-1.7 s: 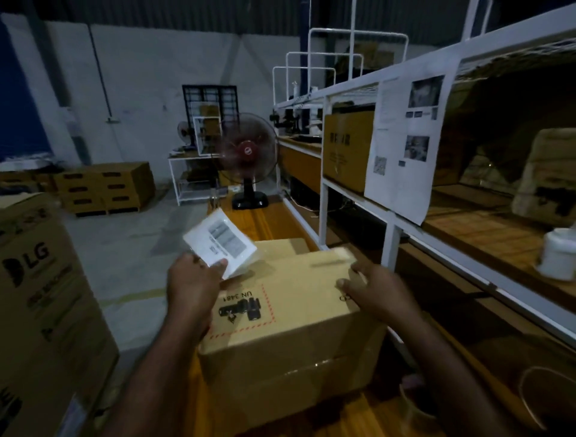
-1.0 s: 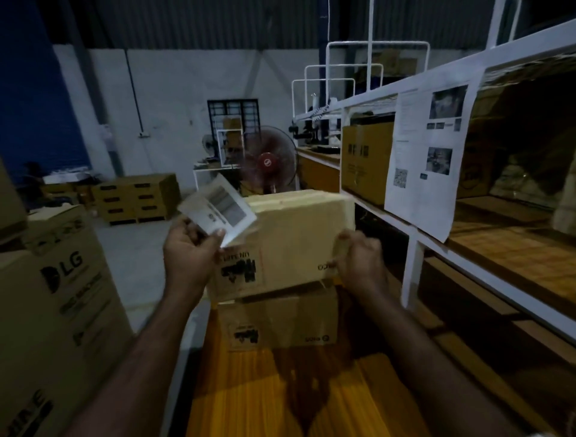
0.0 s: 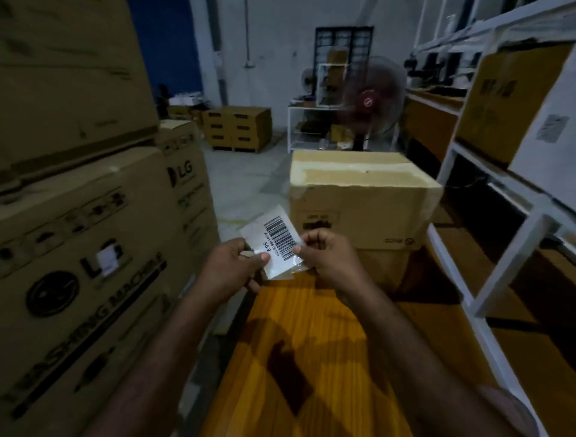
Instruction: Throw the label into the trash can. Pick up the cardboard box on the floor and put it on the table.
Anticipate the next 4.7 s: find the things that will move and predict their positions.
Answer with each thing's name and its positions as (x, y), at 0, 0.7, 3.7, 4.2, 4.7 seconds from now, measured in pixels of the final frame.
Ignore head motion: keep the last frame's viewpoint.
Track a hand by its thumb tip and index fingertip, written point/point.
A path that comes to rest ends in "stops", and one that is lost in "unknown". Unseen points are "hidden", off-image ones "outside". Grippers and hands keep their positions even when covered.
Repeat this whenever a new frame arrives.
white barcode label: (273, 241) outside hidden hidden hidden
left hand: (264, 255)/(263, 258) outside unknown
right hand: (295, 249)/(296, 246) outside outside unknown

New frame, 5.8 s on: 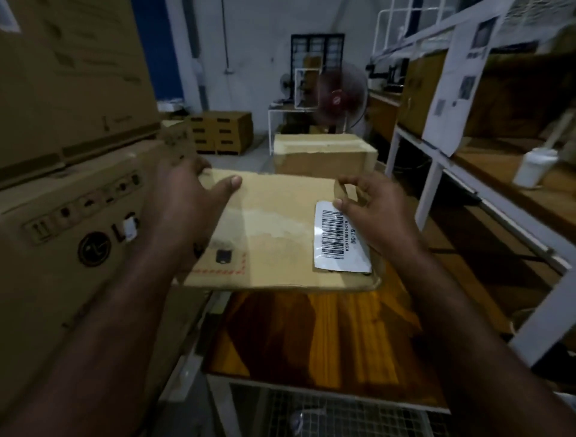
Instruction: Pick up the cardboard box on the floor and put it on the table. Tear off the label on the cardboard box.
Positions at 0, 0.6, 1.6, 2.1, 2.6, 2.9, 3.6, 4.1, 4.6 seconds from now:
PICO cardboard box: (277, 232) (299, 231) (292, 215) stops
white barcode label: (341, 237) (341, 237) (341, 237) (335, 226) (338, 225) (336, 225) (335, 198) (326, 183) (329, 183)
left hand: (234, 173)/(207, 161) (275, 186)/(271, 175) (331, 188)/(329, 191) (329, 191)/(329, 179) (329, 196)/(326, 195) (328, 196)/(328, 191) (325, 182)/(330, 182) (321, 171)/(323, 172) (321, 172)/(323, 171)
right hand: (335, 199)/(338, 178) (341, 199)/(338, 193) (337, 190)/(335, 183) (337, 184)/(334, 186) (337, 194)/(342, 181) (340, 196)/(340, 190) (351, 180)/(352, 170) (305, 188)/(328, 188) (314, 193)/(334, 191)

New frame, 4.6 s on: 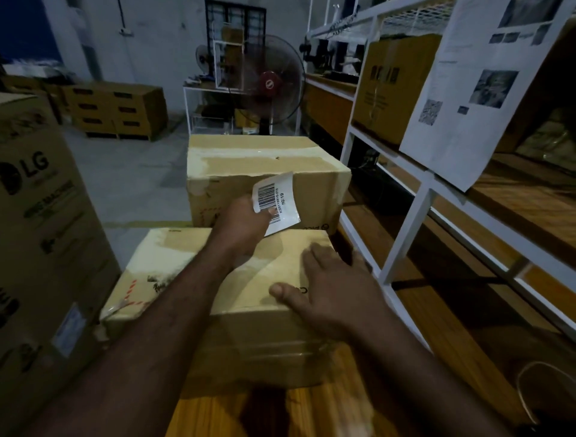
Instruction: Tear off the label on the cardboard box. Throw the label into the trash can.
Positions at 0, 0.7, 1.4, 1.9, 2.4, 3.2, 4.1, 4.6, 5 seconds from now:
PICO cardboard box: (229, 308) (229, 308) (229, 308) (267, 302) (276, 283) (270, 277) (270, 277) (270, 277) hidden
white barcode label: (276, 204) (274, 201) (277, 204) (250, 203) (240, 210) (257, 201) (155, 323) outside hidden
left hand: (274, 208)/(276, 205) (275, 206)/(271, 206) (274, 208)/(275, 207) (249, 209)/(249, 208) (233, 216)/(229, 205) (251, 214)/(251, 205) (119, 327)/(124, 328) unknown
right hand: (275, 280)/(300, 245) (239, 302)/(263, 259) (271, 274)/(288, 247) (277, 311)/(294, 250) (291, 285)/(297, 233) (278, 220)/(287, 206) (178, 334)/(176, 329) outside unknown

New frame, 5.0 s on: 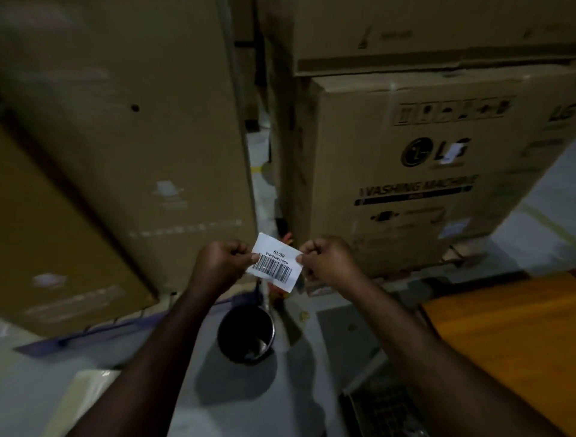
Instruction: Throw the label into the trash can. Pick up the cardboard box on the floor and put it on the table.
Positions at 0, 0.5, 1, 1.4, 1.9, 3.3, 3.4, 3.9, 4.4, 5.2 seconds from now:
white barcode label: (275, 262) (223, 291) (242, 299) (239, 318) (224, 310) hidden hidden hidden hidden hidden
cardboard box with white torn patches: (79, 398) (79, 398) (79, 398) (79, 398) (79, 398) (81, 415) (79, 416) (25, 374) (17, 328) (179, 283)
left hand: (257, 258)/(247, 265) (203, 288)/(198, 291) (214, 302)/(212, 306) (225, 310)/(226, 319) (209, 324)/(204, 328) outside outside outside outside (148, 225)/(157, 194)
right hand: (300, 261)/(300, 264) (245, 286)/(242, 283) (254, 293)/(253, 293) (249, 311)/(252, 318) (223, 324)/(224, 329) (130, 402)/(121, 400) (131, 406)/(124, 402) (40, 351)/(47, 339) (5, 294)/(48, 280) (199, 252)/(237, 269)

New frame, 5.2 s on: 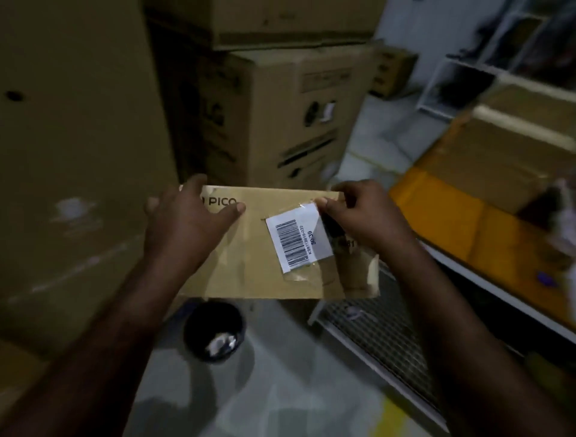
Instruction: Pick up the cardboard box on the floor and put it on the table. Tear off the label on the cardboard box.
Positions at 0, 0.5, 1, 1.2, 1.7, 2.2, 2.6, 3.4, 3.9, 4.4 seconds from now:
cardboard box with white torn patches: (279, 243) (529, 204) (523, 167) (502, 160) (499, 155) (509, 155) stops
white barcode label with clear tape: (299, 237) (299, 237) (299, 237) (299, 237) (299, 237) (299, 237) (531, 150) (529, 150) (531, 148) (537, 143)
left hand: (243, 199)/(207, 177) (528, 147)/(488, 120) (525, 119)/(505, 103) (503, 120)/(488, 110) (549, 141)/(544, 135) (541, 135)/(541, 133) (539, 136)/(540, 134) (542, 134)/(541, 134) (533, 135)/(536, 135) (539, 129)/(551, 122)
right hand: (317, 196)/(333, 204) outside outside outside/(575, 152) (575, 143)/outside (563, 135)/(560, 140) (550, 136)/(551, 139) (546, 133)/(548, 133) (548, 133)/(544, 135) (542, 134)/(545, 135)

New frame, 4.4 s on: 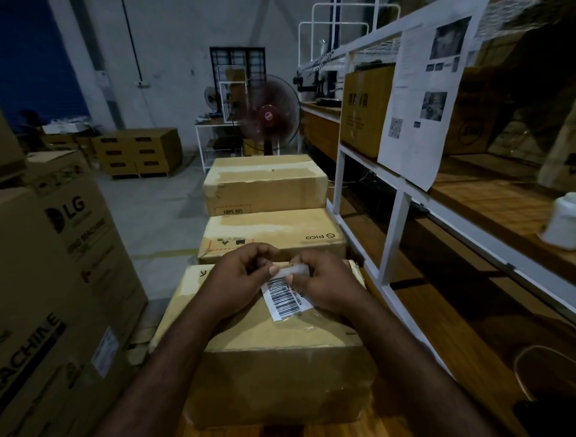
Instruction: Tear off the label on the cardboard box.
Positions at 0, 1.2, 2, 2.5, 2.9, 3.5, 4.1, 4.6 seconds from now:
white barcode label with clear tape: (287, 293) (295, 286) (285, 259) (272, 230) (272, 227) (278, 226) (273, 223) (270, 224)
left hand: (275, 269)/(281, 255) (288, 296)/(289, 277) (280, 280)/(283, 273) (262, 244)/(261, 240) (255, 244)/(252, 244) (260, 243)/(255, 243) (255, 239)/(253, 240) (253, 239)/(251, 240)
right hand: (284, 273)/(288, 273) (296, 285)/(287, 270) (314, 264)/(313, 247) (283, 308)/(294, 306) (282, 307)/(296, 308) (261, 352)/(279, 330) (242, 384)/(279, 312) (222, 368)/(260, 301)

